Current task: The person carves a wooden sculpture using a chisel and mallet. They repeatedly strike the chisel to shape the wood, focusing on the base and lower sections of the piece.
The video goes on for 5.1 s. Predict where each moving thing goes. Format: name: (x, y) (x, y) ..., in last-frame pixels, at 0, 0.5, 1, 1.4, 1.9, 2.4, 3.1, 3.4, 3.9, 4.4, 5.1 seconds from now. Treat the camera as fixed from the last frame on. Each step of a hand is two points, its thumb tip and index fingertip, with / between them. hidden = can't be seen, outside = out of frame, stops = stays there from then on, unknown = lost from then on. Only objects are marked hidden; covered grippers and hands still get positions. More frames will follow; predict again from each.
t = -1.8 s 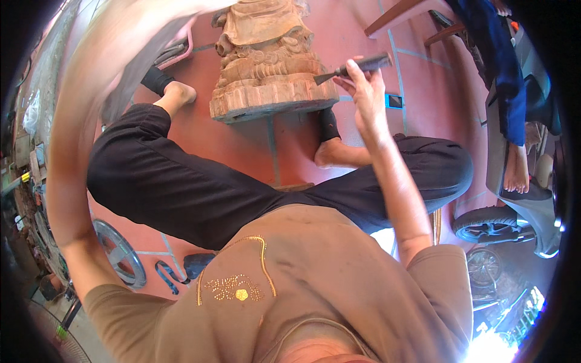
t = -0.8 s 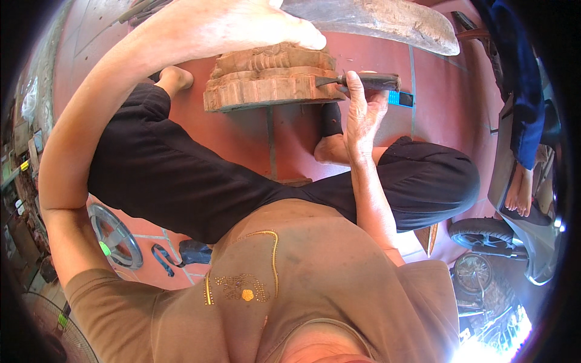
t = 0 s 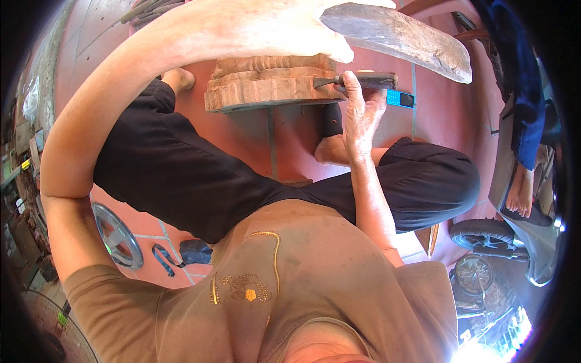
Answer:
dark-handled wood chisel: (358, 80) (359, 79) (357, 76) (356, 77) (348, 86) (358, 82) (357, 84) (356, 85) (355, 85) (367, 90) (357, 92)
long wooden mallet: (359, 25) (377, 32) (392, 34) (356, 35) (336, 6) (335, 7) (368, 53) (388, 57) (352, 22) (336, 12) (328, 15)
left hand: (341, 49)/(378, 2) (369, 69)/(420, 11) (366, 55)/(414, 13) (336, 52)/(377, 15) (319, 22)/outside (310, 29)/outside (353, 70)/(389, 30) (364, 79)/(406, 34) (334, 46)/(369, 5) (316, 37)/outside (311, 40)/outside
right hand: (349, 73)/(357, 72) (346, 72)/(356, 71) (343, 70)/(353, 68) (352, 70)/(355, 70) (347, 77)/(351, 73) (354, 74)/(360, 72) (342, 77)/(353, 75) (343, 77)/(353, 73) (349, 79)/(354, 77) (363, 83)/(367, 81) (342, 88)/(353, 86)

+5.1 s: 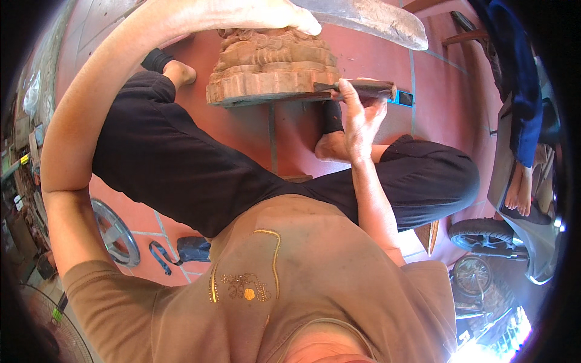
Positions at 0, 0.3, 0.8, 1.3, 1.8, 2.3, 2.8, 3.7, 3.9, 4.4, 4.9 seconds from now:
dark-handled wood chisel: (357, 87) (357, 87) (357, 88) (358, 90) (362, 83) (359, 73) (357, 72) (354, 73) (354, 83) (357, 73) (356, 73)
long wooden mallet: (331, 8) (395, 41) (403, 58) (363, 16) (340, 4) (355, 6) (354, 24) outside outside outside outside
left hand: (315, 30)/outside (383, 74)/(416, 30) (378, 91)/(408, 47) (344, 35)/outside (310, 15)/outside (317, 13)/outside (342, 50)/(376, 8) (323, 15)/outside (315, 15)/outside (299, 6)/outside (308, 11)/outside
right hand: (342, 82)/(353, 81) (343, 80)/(352, 77) (340, 81)/(349, 77) (348, 81)/(353, 77) (352, 76)/(358, 72) (345, 65)/(354, 64) (343, 64)/(352, 65) (348, 67)/(350, 65) (349, 73)/(351, 71) (346, 66)/(353, 65) (344, 68)/(349, 65)

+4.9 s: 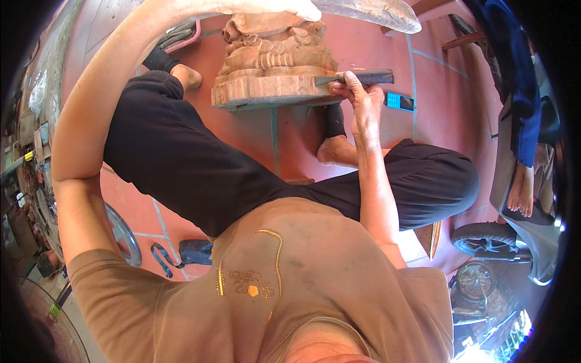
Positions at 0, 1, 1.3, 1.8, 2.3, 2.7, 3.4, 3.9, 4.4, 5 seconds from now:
dark-handled wood chisel: (356, 78) (358, 87) (358, 84) (312, 74) (323, 78) (326, 83) (306, 114) (301, 131) (261, 131) (249, 106)
long wooden mallet: (333, 4) outside (304, 1) (179, 52) (202, 87) (229, 78) (217, 80) (215, 79) (207, 81) (215, 100)
left hand: (309, 16)/outside (275, 14)/outside (280, 13)/outside outside (214, 83)/(213, 77) (245, 70)/(242, 61) (230, 71)/(226, 67) (228, 73)/(226, 69) (220, 78)/(216, 73) (224, 105)/(222, 94)
right hand: (345, 72)/(350, 70) (346, 80)/(357, 76) (348, 76)/(354, 73) (306, 70)/(310, 68) (307, 83)/(320, 71) (314, 86)/(325, 82) (316, 119)/(306, 86) (313, 134)/(302, 103) (254, 142)/(254, 120) (241, 119)/(240, 96)

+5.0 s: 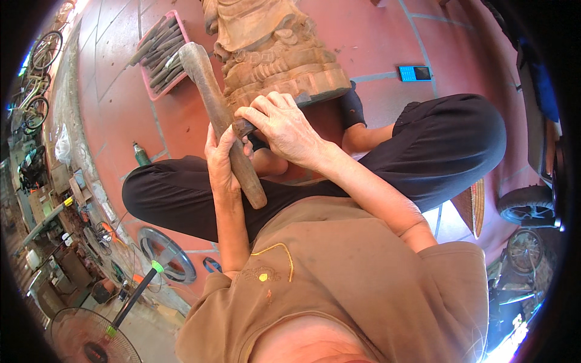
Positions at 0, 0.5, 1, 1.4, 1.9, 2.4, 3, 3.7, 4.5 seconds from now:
dark-handled wood chisel: (254, 123) (257, 116) (265, 110) (268, 110) (266, 104) (265, 99) (265, 101) (272, 98) (271, 100)
long wooden mallet: (222, 124) (225, 125) (195, 145) (209, 147) (209, 144) (217, 139) (199, 148) (190, 148) (225, 140)
left hand: (231, 127)/(228, 116) (235, 127)/(232, 117) (218, 155)/(206, 138) (233, 164)/(215, 144) (233, 164)/(216, 143) (236, 159)/(214, 138) (222, 161)/(210, 142) (212, 160)/(199, 143) (244, 155)/(230, 133)
right hand: (251, 136)/(242, 116) (258, 124)/(244, 108) (259, 123)/(253, 107) (270, 120)/(255, 107) (263, 116)/(251, 102) (260, 111)/(251, 98) (260, 114)/(251, 101) (264, 110)/(253, 96) (264, 109)/(254, 97)

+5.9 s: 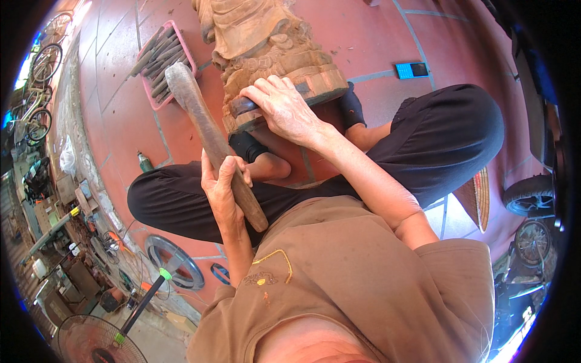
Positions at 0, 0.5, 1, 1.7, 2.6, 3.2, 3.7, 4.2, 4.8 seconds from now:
dark-handled wood chisel: (265, 98) (277, 89) (266, 97) (266, 97) (269, 94) (267, 95) (269, 94) stops
long wooden mallet: (215, 145) (230, 144) (209, 142) (212, 143) (221, 146) (206, 143) (197, 146) (204, 140) (229, 137)
left hand: (230, 156)/(219, 140) (249, 160)/(226, 136) (226, 156)/(214, 138) (231, 158)/(217, 140) (241, 163)/(218, 140) (233, 162)/(208, 138) (220, 161)/(207, 143) (228, 160)/(211, 139) (252, 159)/(217, 133)
right hand: (261, 110)/(243, 95) (269, 99)/(257, 87) (263, 107)/(246, 95) (264, 105)/(245, 94) (267, 102)/(250, 91) (263, 104)/(248, 95) (272, 101)/(251, 91) (267, 101)/(250, 90) (261, 102)/(253, 89)

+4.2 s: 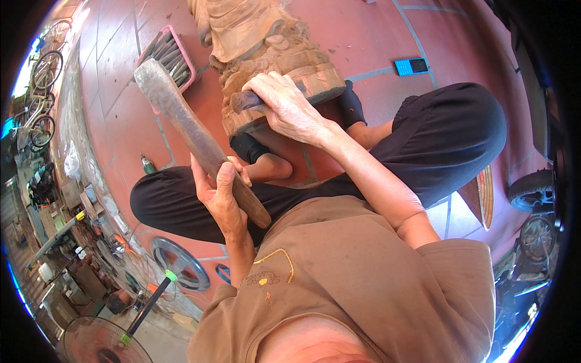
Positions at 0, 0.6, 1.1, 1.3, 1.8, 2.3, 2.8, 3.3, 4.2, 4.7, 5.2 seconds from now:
dark-handled wood chisel: (265, 95) (267, 94) (267, 93) (267, 94) (255, 118) (325, 63) (345, 64) (342, 68) (348, 71) (349, 68) (344, 67)
long wooden mallet: (202, 143) (227, 139) (215, 142) (232, 135) (213, 145) (227, 137) (236, 136) (237, 136) (304, 73) (304, 68) (322, 58)
left hand: (227, 163)/(210, 142) (250, 161)/(216, 136) (242, 159)/(211, 136) (249, 156)/(216, 134) (231, 155)/(211, 136) (246, 151)/(222, 128) (253, 148)/(229, 124) (254, 148)/(230, 125) (300, 92)/(319, 30) (309, 90)/(329, 30) (309, 84)/(341, 30)
right hand: (264, 103)/(247, 93) (258, 104)/(249, 91) (266, 102)/(249, 91) (268, 103)/(249, 92) (260, 125)/(247, 115) (304, 70)/(308, 57) (336, 63)/(341, 50) (328, 69)/(335, 57) (322, 71)/(329, 55) stops

